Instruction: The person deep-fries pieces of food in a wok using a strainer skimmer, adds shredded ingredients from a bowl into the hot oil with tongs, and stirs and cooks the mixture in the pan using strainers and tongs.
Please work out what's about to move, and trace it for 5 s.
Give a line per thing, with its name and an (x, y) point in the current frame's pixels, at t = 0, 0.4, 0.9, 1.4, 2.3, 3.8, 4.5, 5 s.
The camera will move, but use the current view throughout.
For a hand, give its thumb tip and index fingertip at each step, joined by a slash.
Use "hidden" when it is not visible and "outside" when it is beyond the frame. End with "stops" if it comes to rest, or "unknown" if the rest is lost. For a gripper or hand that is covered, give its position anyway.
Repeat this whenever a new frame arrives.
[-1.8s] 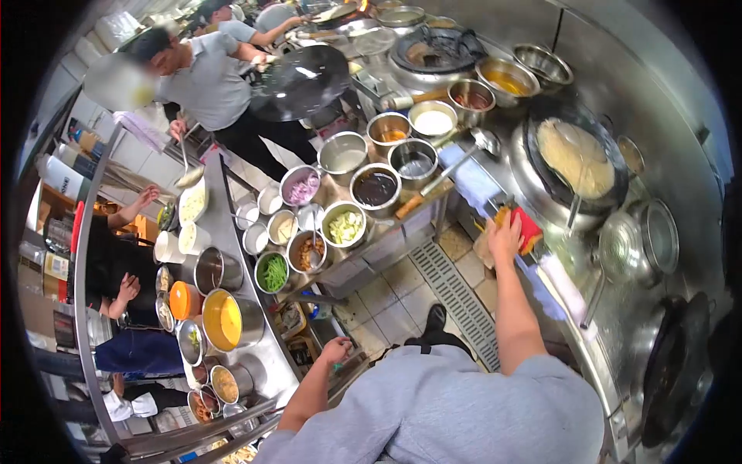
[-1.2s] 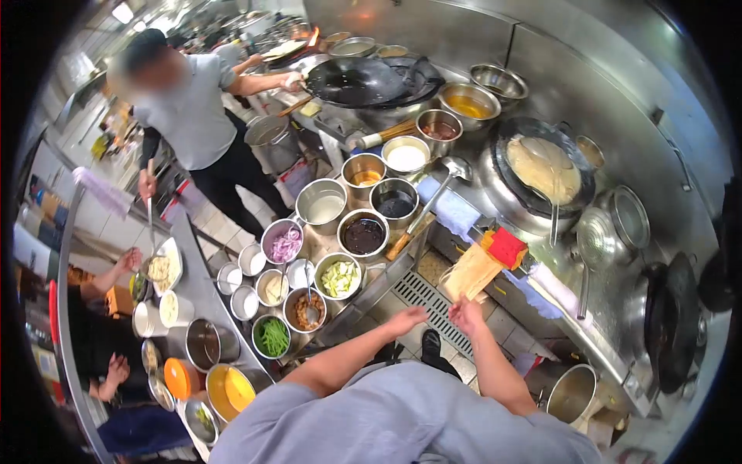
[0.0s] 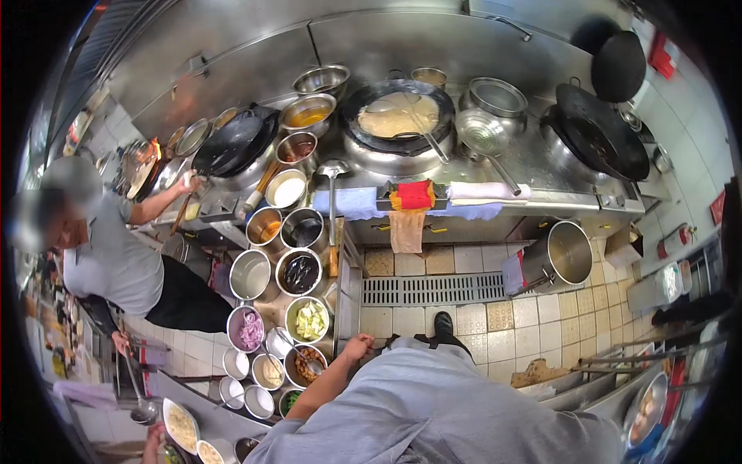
left hand: (372, 339)/(373, 340) (380, 337)/(379, 341) (381, 334)/(379, 337) (377, 340)/(372, 341) (435, 308)/(432, 307) (429, 332)/(427, 334) (415, 365)/(412, 367) (432, 342)/(429, 344)
right hand: (463, 367)/(461, 364) (466, 376)/(463, 373) (467, 378)/(465, 374) (492, 356)/(491, 354) (540, 354)/(540, 354) (699, 284)/(686, 280) (710, 309)/(707, 302) (700, 304)/(694, 306)

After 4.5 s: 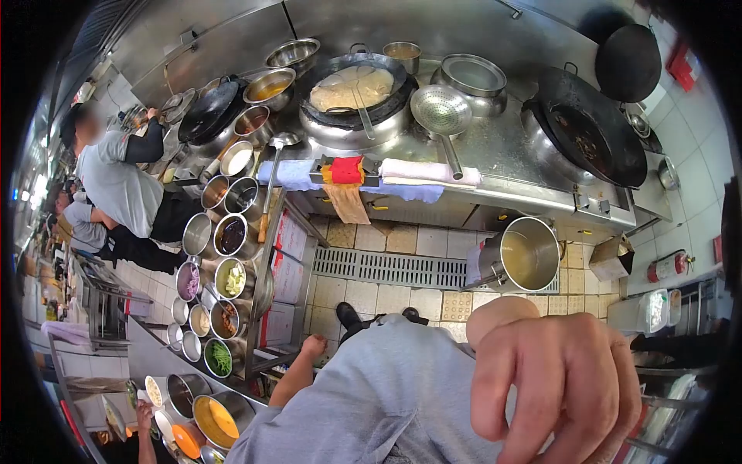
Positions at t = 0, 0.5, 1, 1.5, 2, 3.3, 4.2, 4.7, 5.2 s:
wooden toothpick: hidden hidden hidden (454, 450) outside hidden hidden hidden hidden
left hand: (326, 339)/(325, 341) (344, 320)/(343, 321) (339, 331)/(339, 332) (339, 327)/(339, 328) (340, 328)/(339, 329) (339, 329)/(339, 329) (315, 321)/(317, 322) (325, 358)/(328, 358) (378, 375)/(380, 372)
right hand: outside outside (484, 456)/(496, 449) outside (501, 461)/outside outside (261, 393)/(256, 393) (313, 368)/(317, 372) (417, 265)/(420, 264)

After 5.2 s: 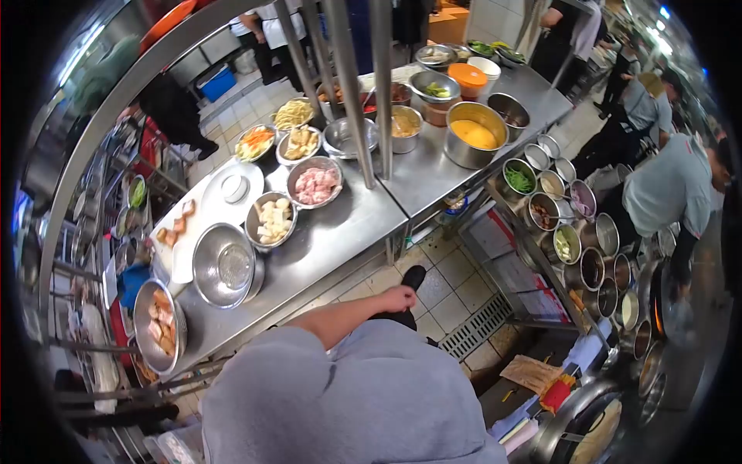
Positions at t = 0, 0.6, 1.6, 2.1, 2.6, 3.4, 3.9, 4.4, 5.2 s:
steel bowl of raw pink meat: (314, 183) (321, 190) (344, 203) (344, 203) (344, 203) hidden hidden hidden hidden
steel bowl of pale food chunks: (272, 220) (272, 220) (279, 227) (263, 251) (289, 244) hidden hidden hidden hidden
left hand: (412, 299)/(412, 302) (321, 209)/(329, 214) (288, 248)/(293, 252) (270, 269)/(276, 270) (370, 282)/(377, 280) (483, 289)/(476, 284) (501, 314)/(501, 313) (469, 269)/(468, 267) (481, 324)/(479, 320)
right hand: (446, 389)/(443, 391) (475, 332)/(472, 334) (453, 356)/(450, 357) (448, 361)/(446, 363) (452, 358)/(450, 360) (426, 409)/(421, 408) (427, 378)/(423, 377) (432, 392)/(430, 390) outside

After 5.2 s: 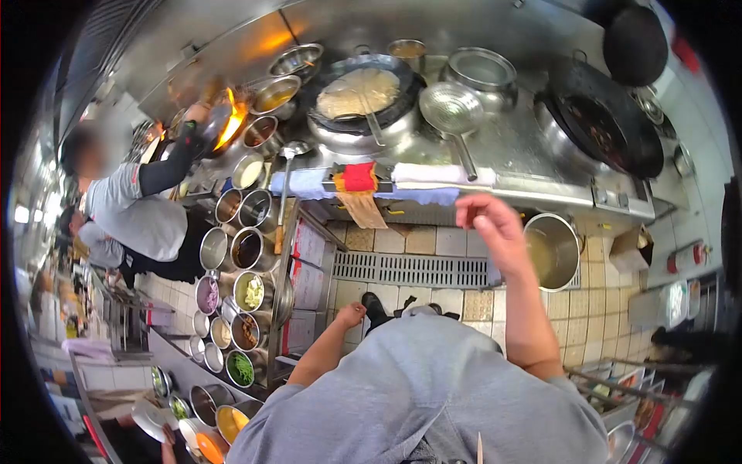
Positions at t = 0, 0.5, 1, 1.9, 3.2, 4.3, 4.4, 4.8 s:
wooden toothpick: (479, 448) hidden hidden (464, 455) hidden hidden hidden hidden
left hand: (365, 308)/(364, 311) (361, 314)/(361, 316) (359, 326)/(359, 328) (360, 323)/(361, 325) (358, 325)/(357, 326) stops
right hand: (478, 230)/(465, 216) outside outside (491, 454)/(471, 455) outside outside outside outside

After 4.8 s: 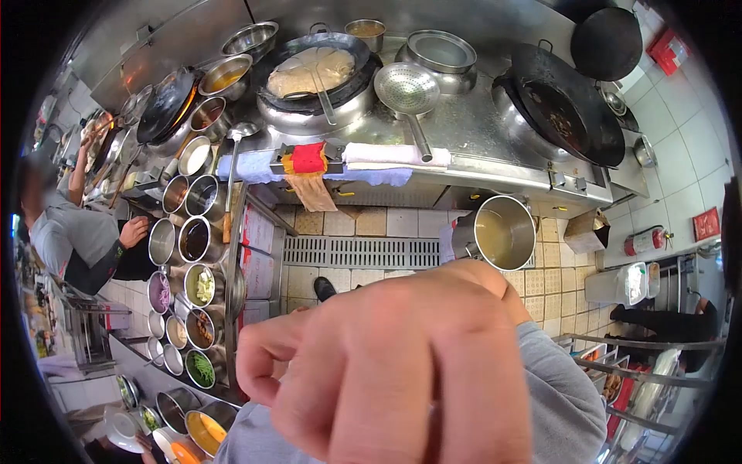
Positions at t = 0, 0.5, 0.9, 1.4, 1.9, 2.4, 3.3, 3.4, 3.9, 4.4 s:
right hand: outside outside outside outside outside outside outside outside outside/(508, 458) outside

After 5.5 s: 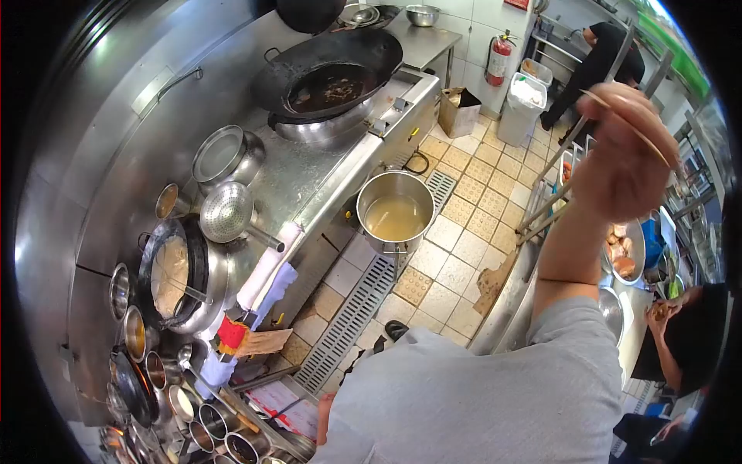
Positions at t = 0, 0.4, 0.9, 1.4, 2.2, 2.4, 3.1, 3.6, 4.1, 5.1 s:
wire mesh skimmer: (175, 281) (175, 281) (175, 281) (175, 281) (159, 233) (168, 254) (169, 281) (156, 240) (148, 256) (233, 151)
left hand: (330, 387)/(333, 387) (336, 378)/(336, 379) (331, 411)/(328, 414) (332, 425)/(336, 425) (341, 429)/(344, 429) (324, 427)/(329, 427) (344, 422)/(347, 422) (321, 415)/(324, 416) (331, 418)/(333, 418) (339, 428)/(340, 426)
right hand: (605, 108)/(619, 96) (467, 232)/(472, 232) (370, 305)/(376, 302) (239, 317)/(241, 310) (187, 261)/(188, 257) (191, 274)/(190, 277) (193, 281)/(192, 278) (188, 263)/(186, 250) (186, 278)/(180, 268) (262, 163)/(260, 153)

